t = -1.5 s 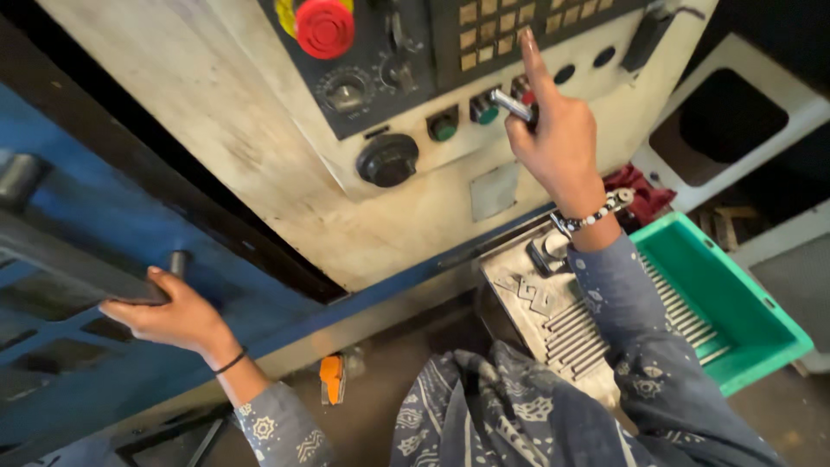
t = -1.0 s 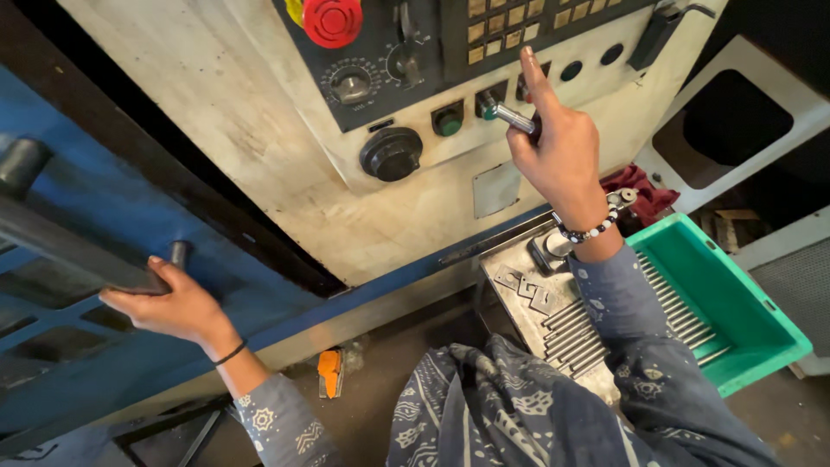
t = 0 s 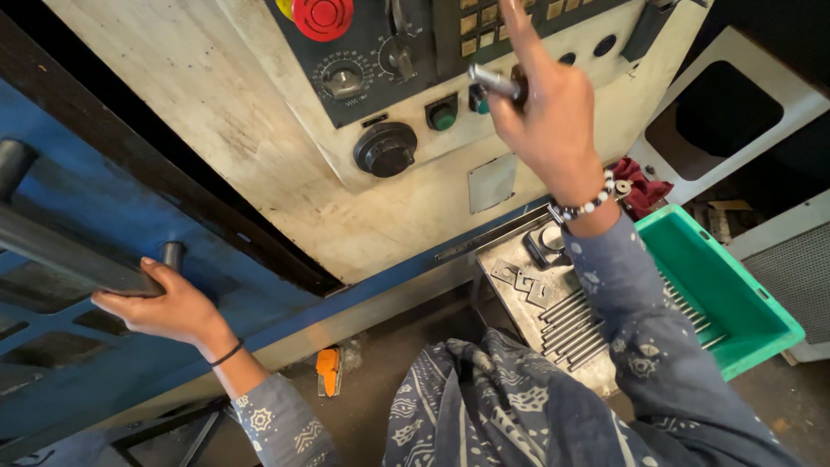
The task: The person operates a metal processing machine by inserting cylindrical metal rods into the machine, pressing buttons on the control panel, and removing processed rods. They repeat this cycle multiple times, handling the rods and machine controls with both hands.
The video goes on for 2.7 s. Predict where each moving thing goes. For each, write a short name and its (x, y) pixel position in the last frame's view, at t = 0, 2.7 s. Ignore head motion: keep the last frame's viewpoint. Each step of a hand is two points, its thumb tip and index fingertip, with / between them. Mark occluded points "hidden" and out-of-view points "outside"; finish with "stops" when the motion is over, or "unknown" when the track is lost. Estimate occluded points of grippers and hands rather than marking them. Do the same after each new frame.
short shiny steel rod: (497, 83) (486, 56)
right hand: (503, 93)/(512, 9) (501, 74)/(499, 58)

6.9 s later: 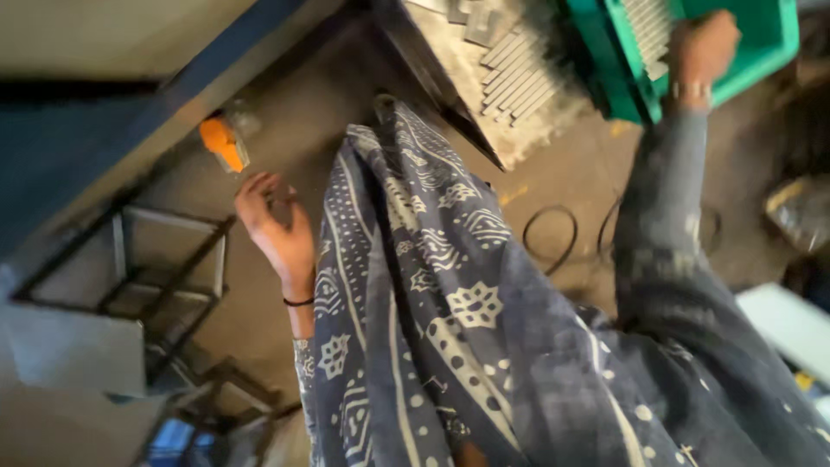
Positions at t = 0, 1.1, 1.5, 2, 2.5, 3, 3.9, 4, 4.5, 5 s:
left hand: (292, 192)/(277, 176) outside outside outside outside outside outside outside outside outside

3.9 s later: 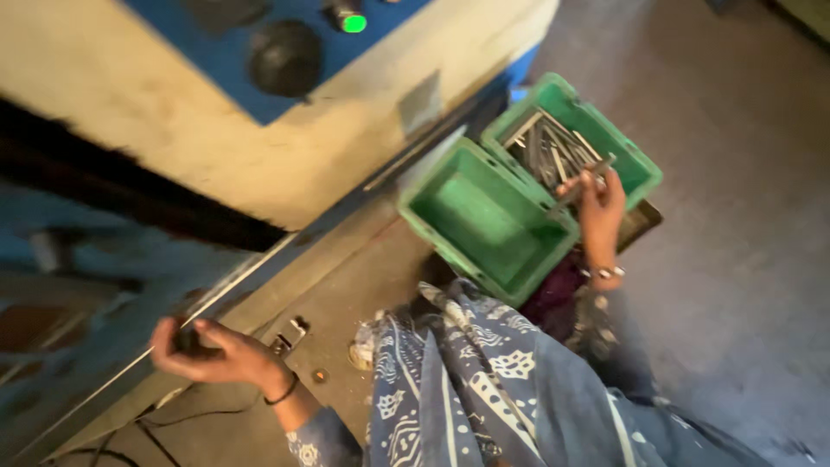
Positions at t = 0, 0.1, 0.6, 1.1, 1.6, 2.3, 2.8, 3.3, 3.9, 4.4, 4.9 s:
slim steel rod: (582, 184) (556, 198) (226, 269) outside outside outside outside (3, 372) (27, 371) (89, 381) (111, 392)
left hand: (195, 318)/(168, 322) (121, 319)/(71, 344) (105, 200)/(62, 200) (120, 207)/(88, 201) (96, 224)/(62, 216) (77, 233)/(35, 230) (106, 246)/(59, 236) (150, 247)/(113, 231) (170, 244)/(130, 222) (140, 255)/(117, 235) (128, 228)/(93, 223)
right hand: (587, 176)/(586, 170) (556, 188)/(552, 177) (237, 265)/(199, 242) outside outside outside (13, 389)/(15, 377) (8, 386)/(21, 364) (64, 364)/(78, 344) (103, 374)/(105, 361) (143, 383)/(143, 372)

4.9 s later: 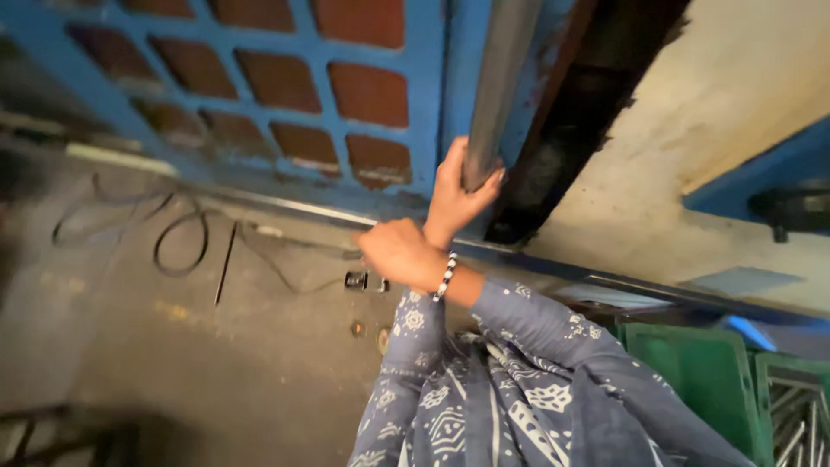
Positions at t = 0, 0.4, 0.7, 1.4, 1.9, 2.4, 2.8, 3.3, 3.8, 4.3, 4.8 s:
slim steel rod: (350, 241) (354, 259) (351, 260) (364, 255) (381, 251) (405, 259) (404, 261) (407, 186) (421, 157) (398, 173) (447, 198)
blue sliding machine door with grid window and steel handle: (298, 65) (298, 65) (298, 65) (298, 65) (298, 65) (298, 65) (298, 65) (298, 65) (298, 65) (362, 93) (362, 102)
left hand: (500, 174)/(486, 150) (492, 159)/(477, 142) (488, 153)/(474, 139) (490, 147)/(472, 131) (513, 157)/(495, 139) (557, 191)/(535, 167) (565, 237)/(561, 210) (567, 236)/(566, 213) (565, 239)/(567, 216) (543, 237)/(540, 213) (536, 241)/(537, 220)
right hand: (366, 255)/(371, 248) (364, 262)/(368, 247) (363, 263)/(367, 248) (379, 259)/(376, 245) (388, 256)/(392, 243) (413, 268)/(413, 255) (400, 270)/(405, 257) (393, 197)/(406, 190) (409, 168)/(420, 167) (390, 185)/(397, 173) (405, 214)/(403, 221)

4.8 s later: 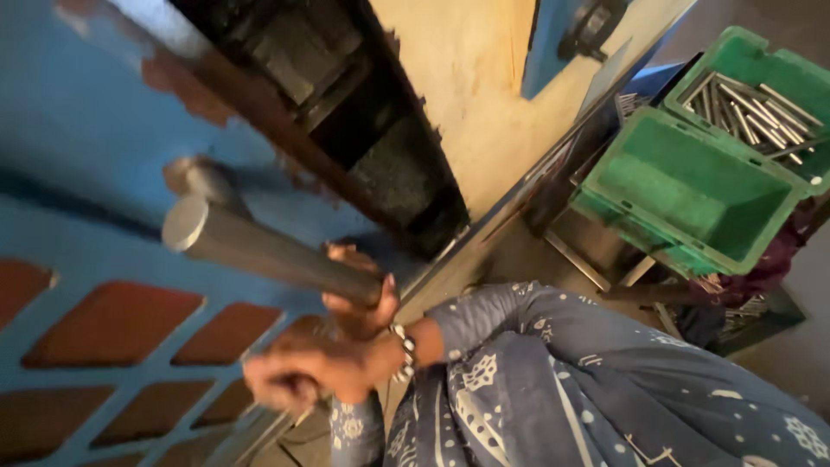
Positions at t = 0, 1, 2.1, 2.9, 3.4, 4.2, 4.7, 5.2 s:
slim steel rod: (294, 342) (427, 291) (416, 316) (280, 261) (212, 234) (199, 255) (213, 269) (209, 270)
blue sliding machine door with grid window and steel handle: (156, 350) (105, 432) outside outside outside outside outside outside
left hand: (391, 275)/(371, 266) (354, 343)/(339, 339) (223, 425)/(193, 442) (220, 440)/(217, 449) (218, 452)/(223, 464) (227, 462)/outside outside outside
right hand: (280, 398)/(291, 395) (477, 242)/(442, 283) (401, 261)/(406, 288) (160, 235)/(152, 257) (183, 199)/(185, 224) (191, 288)/(189, 239) (217, 292)/(209, 251) (215, 290)/(205, 240)

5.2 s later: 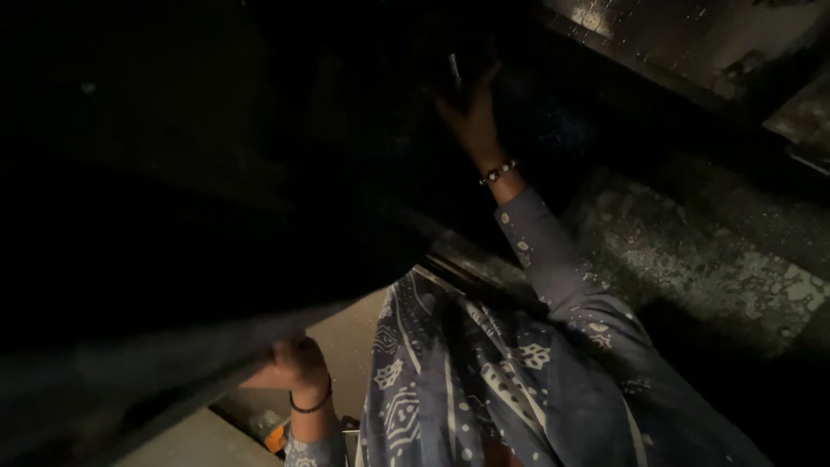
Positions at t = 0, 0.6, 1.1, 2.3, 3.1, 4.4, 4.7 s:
machined steel rod: hidden (536, 182) outside outside outside outside outside
blue sliding machine door with grid window and steel handle: (156, 363) (204, 179) (316, 243) (392, 321) (549, 465) outside outside
left hand: (280, 320)/(268, 328) (268, 276)/(235, 263) (285, 218)/(273, 208) (381, 312)/(361, 318) (583, 393)/(574, 393) outside outside
right hand: (432, 91)/(494, 43) (525, 191)/(520, 189) outside outside outside outside outside

